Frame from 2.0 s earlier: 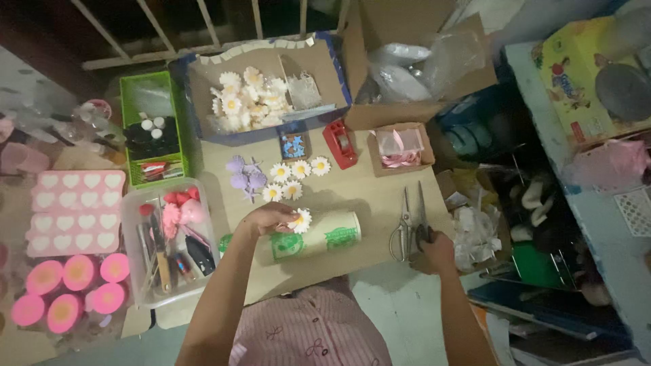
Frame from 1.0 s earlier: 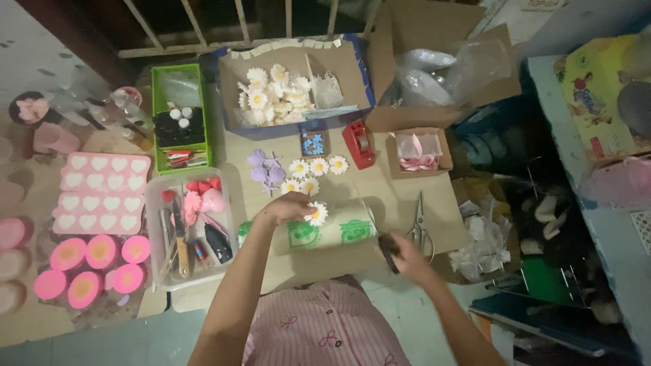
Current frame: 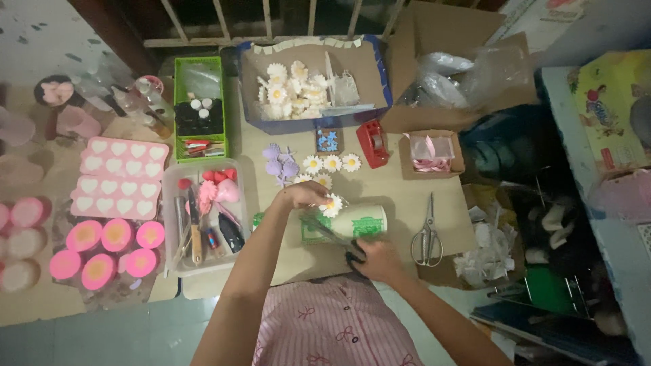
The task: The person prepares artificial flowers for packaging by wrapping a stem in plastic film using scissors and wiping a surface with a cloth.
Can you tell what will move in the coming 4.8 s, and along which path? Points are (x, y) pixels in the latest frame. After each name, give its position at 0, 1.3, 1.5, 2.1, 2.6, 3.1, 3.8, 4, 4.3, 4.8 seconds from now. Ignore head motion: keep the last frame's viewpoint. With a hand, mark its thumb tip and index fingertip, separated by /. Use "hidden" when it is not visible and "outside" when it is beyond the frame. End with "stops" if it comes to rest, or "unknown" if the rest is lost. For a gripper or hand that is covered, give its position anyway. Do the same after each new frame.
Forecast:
white daisy flower with yellow center: (331, 204) (328, 190) (335, 181) (351, 154) (367, 168) (380, 192) (421, 202) (417, 204) (396, 209) (377, 224)
black-handled scissors: (344, 243) (334, 237) (336, 236) (411, 224) (460, 295) stops
left hand: (332, 201)/(327, 205) (329, 189)/(322, 187) (334, 178)/(332, 174) (340, 151)/(348, 149) (356, 161)/(367, 161) (370, 187)/(379, 186) (418, 201)/(419, 190) (411, 193)/(405, 183) (387, 194)/(396, 198) (373, 203)/(399, 219)
right hand: (352, 262)/(356, 242) (321, 250)/(334, 252) (333, 251)/(341, 251) (402, 236)/(409, 240) (382, 190)/(385, 184) (387, 183)/(388, 174) (406, 181)/(411, 173) (404, 185)/(416, 180) (401, 188)/(407, 170) (388, 220)/(391, 199)

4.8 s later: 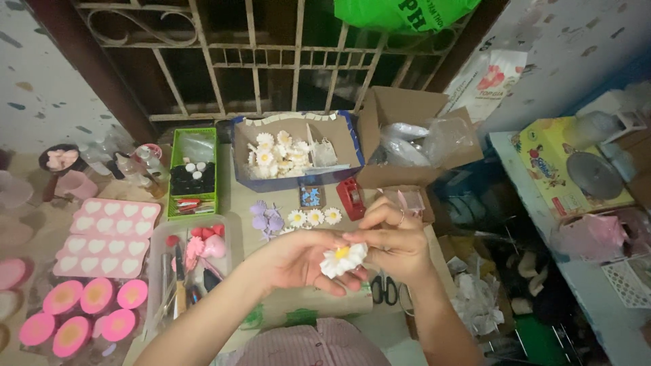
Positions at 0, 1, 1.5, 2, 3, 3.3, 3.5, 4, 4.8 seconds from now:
white daisy flower with yellow center: (343, 258) (333, 244) (335, 264) (329, 247) (343, 254) (373, 242) (389, 239) (428, 242) (242, 355)
left hand: (338, 239)/(362, 254) (336, 256)/(334, 231) (334, 269)/(336, 247) (327, 249)/(329, 230) (345, 262)/(346, 226) (359, 269)/(369, 232) (370, 248)/(380, 222) (421, 243)/(419, 236) (244, 360)/(233, 356)
right hand: (351, 253)/(349, 233) (356, 246)/(363, 245) (365, 228)/(367, 229) (373, 227)/(364, 226) (389, 213)/(377, 220) (380, 259)/(372, 261) (421, 268)/(415, 267) (474, 272)/(471, 270) (465, 250)/(465, 246)

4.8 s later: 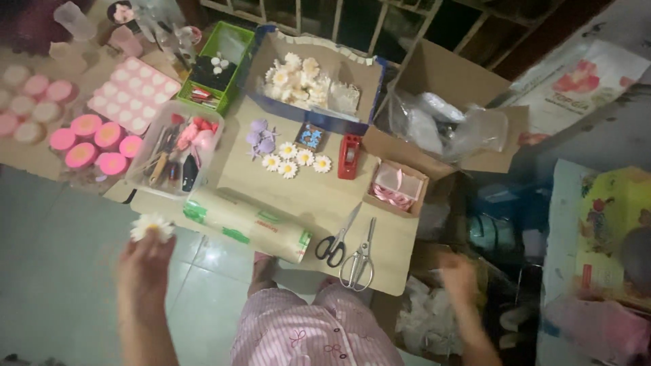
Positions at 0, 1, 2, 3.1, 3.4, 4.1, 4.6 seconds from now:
white daisy flower with yellow center: (153, 229) (275, 167) (294, 187) (305, 207) (300, 213) stops
roll of plastic film with green print: (247, 224) (244, 212) (252, 212) (250, 190) (257, 195) stops
left hand: (150, 233)/(146, 226) (268, 162)/(275, 163) (289, 183)/(293, 182) (303, 180)/(308, 200) (302, 181)/(309, 208) (301, 181)/(310, 204) (297, 213)/(308, 213)
right hand: (444, 263)/(447, 260) (291, 233)/(292, 221) (295, 225)/(292, 213) (283, 214)/(281, 210) (304, 199)/(303, 196) (307, 197)/(309, 196) (312, 199)/(313, 199)

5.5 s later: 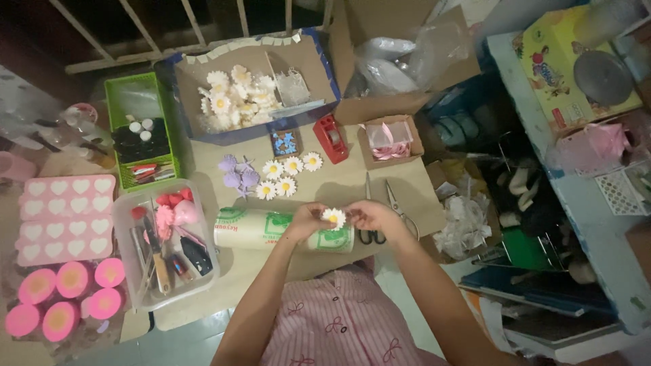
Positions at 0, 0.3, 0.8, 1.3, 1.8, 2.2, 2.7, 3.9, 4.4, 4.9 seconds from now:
black-handled scissors: (369, 220) (369, 220) (369, 220) (369, 220) (369, 220) (380, 214) (407, 249) (370, 257) (363, 262) (338, 256)
left hand: (334, 226)/(332, 213) (333, 225)/(331, 215) (334, 228)/(330, 219) (335, 227)/(333, 218) (334, 230)/(337, 218) (336, 221)/(335, 212) (335, 222)/(340, 211) (336, 212)/(336, 210) stops
right hand: (347, 209)/(345, 213) (346, 211)/(344, 214) (345, 209)/(345, 209) (342, 216)/(338, 217) (348, 216)/(347, 215) (371, 234)/(379, 232) (408, 274)/(413, 252) (386, 273)/(392, 259) (375, 280)/(383, 260) (343, 274)/(352, 259)

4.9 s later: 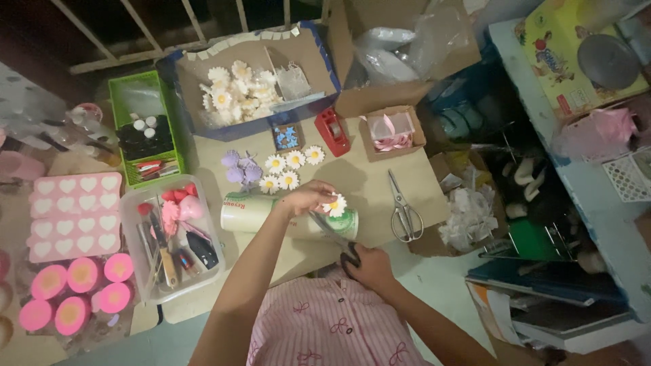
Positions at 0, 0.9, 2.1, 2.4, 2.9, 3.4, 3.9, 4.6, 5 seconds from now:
white daisy flower with yellow center: (334, 204) (236, 166) (294, 160) (305, 161) (319, 165) (314, 174) (324, 226) (312, 226) (308, 224)
black-handled scissors: (338, 241) (374, 201) hidden hidden (372, 280) stops
left hand: (336, 198)/(337, 195) (227, 164)/(234, 159) (280, 153)/(294, 150) (286, 151)/(303, 148) (308, 154)/(320, 156) (307, 164)/(316, 167) (320, 205)/(339, 203) (304, 230)/(322, 211) (306, 230)/(303, 205)
right hand: (344, 264)/(354, 249) (359, 212)/(369, 210) (329, 179)/(321, 163) (337, 174)/(336, 167) (330, 154)/(331, 149) (325, 160)/(329, 154) (325, 222)/(327, 203) (336, 212)/(329, 189) (337, 249)/(341, 223)

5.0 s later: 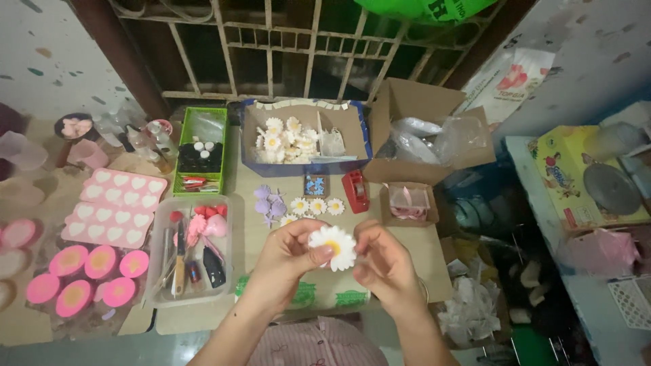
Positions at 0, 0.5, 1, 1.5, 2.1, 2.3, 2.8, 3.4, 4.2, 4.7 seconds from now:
white daisy flower with yellow center: (333, 248) (332, 256) (340, 254) (342, 230) (355, 221) (355, 226) (354, 230) (349, 232) (345, 225) (298, 198)
left hand: (331, 251)/(332, 232) (328, 260)/(330, 238) (340, 257)/(336, 235) (342, 236)/(343, 217) (355, 232)/(337, 197) (352, 237)/(333, 195) (351, 239)/(349, 223) (348, 235)/(350, 218) (344, 231)/(349, 213) (296, 200)/(296, 192)
right hand: (353, 270)/(360, 253) (359, 240)/(360, 240) (350, 236)/(337, 230) (375, 233)/(367, 229) (367, 236)/(368, 218) (366, 241)/(386, 206) (374, 216)/(380, 214) (355, 222)/(350, 219) (350, 226)/(334, 225) (378, 244)/(375, 242)

